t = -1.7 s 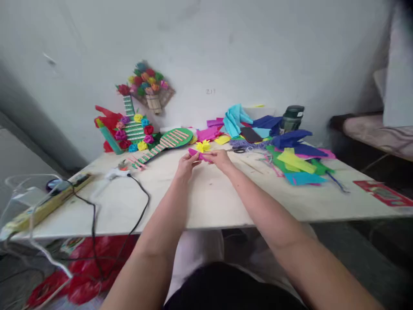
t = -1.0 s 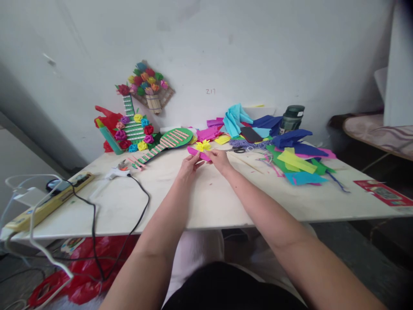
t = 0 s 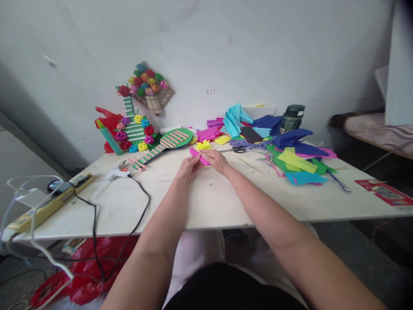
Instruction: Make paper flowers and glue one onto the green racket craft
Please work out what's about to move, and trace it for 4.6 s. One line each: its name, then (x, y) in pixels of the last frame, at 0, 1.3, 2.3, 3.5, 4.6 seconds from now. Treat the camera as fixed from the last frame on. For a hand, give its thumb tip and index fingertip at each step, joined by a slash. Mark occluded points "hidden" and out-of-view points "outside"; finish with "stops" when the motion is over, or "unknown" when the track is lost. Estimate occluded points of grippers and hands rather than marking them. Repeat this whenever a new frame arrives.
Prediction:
folded magenta paper: (199, 157) (211, 152) (217, 153) stops
left hand: (201, 155)/(202, 158) (213, 145)/(213, 150) (219, 152)/(219, 156) stops
right hand: (202, 155)/(196, 156) (212, 149)/(212, 153) (254, 154)/(251, 152) (240, 154)/(240, 155) (244, 138)/(244, 136)

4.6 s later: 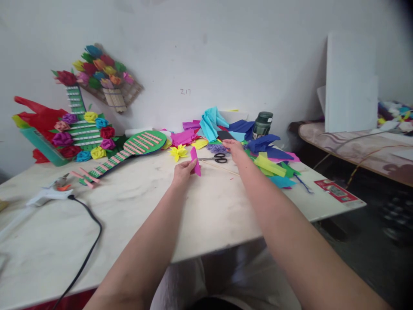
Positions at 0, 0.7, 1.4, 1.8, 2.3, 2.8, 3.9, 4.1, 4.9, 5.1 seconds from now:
folded magenta paper: (196, 161) (195, 161) (186, 158) (186, 158) (192, 159) stops
purple yarn bundle: (217, 149) (217, 149) (217, 149) (217, 149) (217, 149) (214, 150) (216, 150) (216, 149) (229, 150) (229, 150)
left hand: (199, 159)/(198, 164) (198, 159)/(198, 163) (187, 157)/(190, 156) (187, 159)/(192, 157) (191, 159)/(195, 159) (193, 159)/(197, 160) (193, 158)/(197, 160) (193, 159)/(196, 159) stops
right hand: (222, 143)/(222, 141) (228, 141)/(228, 141) (191, 159)/(193, 161) (194, 180)/(193, 179) (245, 145)/(247, 142) (222, 146)/(220, 147) (216, 139)/(216, 139) (215, 133)/(212, 130) (200, 139)/(192, 141) (211, 136)/(201, 140)

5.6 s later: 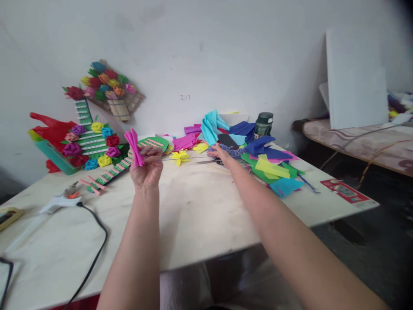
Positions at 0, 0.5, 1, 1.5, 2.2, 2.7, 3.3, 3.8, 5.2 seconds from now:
folded magenta paper: (135, 148) (168, 168) (156, 155) (164, 158) (173, 161) (187, 167) (188, 171) (188, 171) (211, 159)
black-handled scissors: (214, 161) (214, 161) (215, 165) (215, 167) (216, 168) (216, 174) (230, 142) (239, 145) (232, 156)
purple yarn bundle: (229, 153) (213, 155) (223, 152) stops
purple yarn strand: (181, 160) (184, 172) (182, 170) (181, 174) (180, 179) (198, 170) (199, 167) (200, 167) (175, 180)
left hand: (136, 144)/(137, 148) (172, 166)/(168, 171) (160, 156)/(160, 159) unknown
right hand: (216, 143)/(209, 147) (217, 154)/(214, 151) (223, 166)/(218, 164) (222, 168)/(215, 163) (225, 167)/(218, 167) (224, 167)/(216, 167) (227, 144)/(226, 140) (244, 133)/(239, 139) (218, 154)/(220, 159)

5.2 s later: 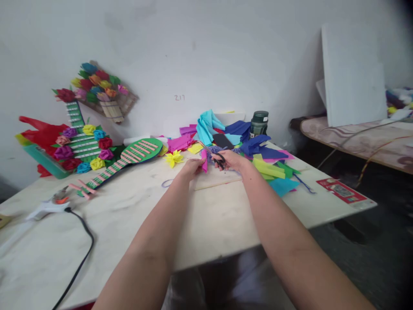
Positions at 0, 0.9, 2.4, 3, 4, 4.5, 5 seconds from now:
folded magenta paper: (205, 160) (202, 160) (198, 159) (196, 158) (195, 158) (191, 159) (159, 156)
black-handled scissors: (216, 158) (224, 161) (211, 156) (208, 155) (208, 153) (213, 162) (212, 165)
left hand: (206, 159)/(205, 163) (204, 157)/(201, 164) (200, 156)/(195, 163) (198, 157)/(193, 162) (196, 157)/(192, 162) (190, 157)/(189, 158) (160, 156)/(160, 156)
right hand: (211, 155)/(214, 160) (218, 157)/(222, 163) (211, 150)/(207, 160) (208, 150)/(206, 158) (207, 149)/(207, 156) (210, 162)/(216, 162) (216, 165)/(215, 162)

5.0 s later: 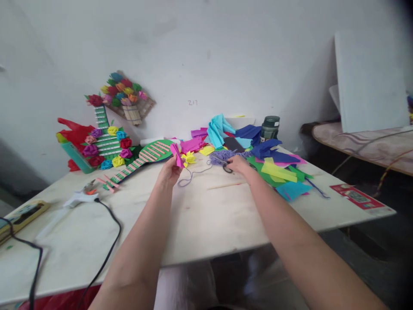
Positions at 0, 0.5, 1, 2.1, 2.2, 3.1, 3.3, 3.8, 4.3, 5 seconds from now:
folded magenta paper: (177, 156) (178, 161) (183, 166) (190, 170) (190, 170) (192, 177) (193, 181) (196, 185) (197, 183) (204, 185)
black-handled scissors: (225, 165) (219, 171) stops
purple yarn strand: (188, 178) (185, 181) (206, 179) (211, 182) (211, 182) (211, 183) (209, 183) (206, 179) (209, 179) hidden
left hand: (178, 155)/(178, 156) (178, 161)/(180, 161) (184, 166)/(186, 165) (191, 170)/(192, 172) (191, 170)/(192, 172) (195, 176)/(193, 179) (196, 179)/(191, 183) (201, 183)/(194, 186) (200, 182)/(199, 184) (202, 188)/(205, 191)
right hand: (228, 166)/(226, 164) (188, 170)/(185, 168) (204, 161)/(208, 164) (198, 166)/(202, 168) (198, 166)/(202, 169) (197, 176)/(197, 177) (196, 175)/(196, 177) (196, 176)/(197, 177) (197, 174)/(198, 176) (201, 180)/(203, 180)

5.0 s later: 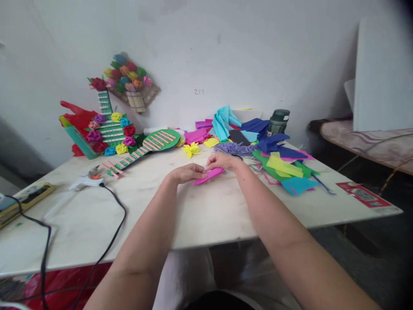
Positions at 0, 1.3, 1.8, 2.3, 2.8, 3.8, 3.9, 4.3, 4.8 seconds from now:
folded magenta paper: (209, 176) (198, 156) stops
left hand: (207, 178)/(209, 181) (199, 158)/(198, 161) (200, 161)/(200, 163) (201, 162)/(199, 163) (202, 162)/(200, 164) (200, 161)/(199, 162) stops
right hand: (206, 171)/(208, 170) (201, 154)/(203, 158) (198, 155)/(204, 159) (198, 157)/(204, 160) (199, 156)/(205, 160) (205, 156)/(207, 158) (204, 156)/(208, 159) (201, 156)/(204, 160) (202, 159)/(205, 164)

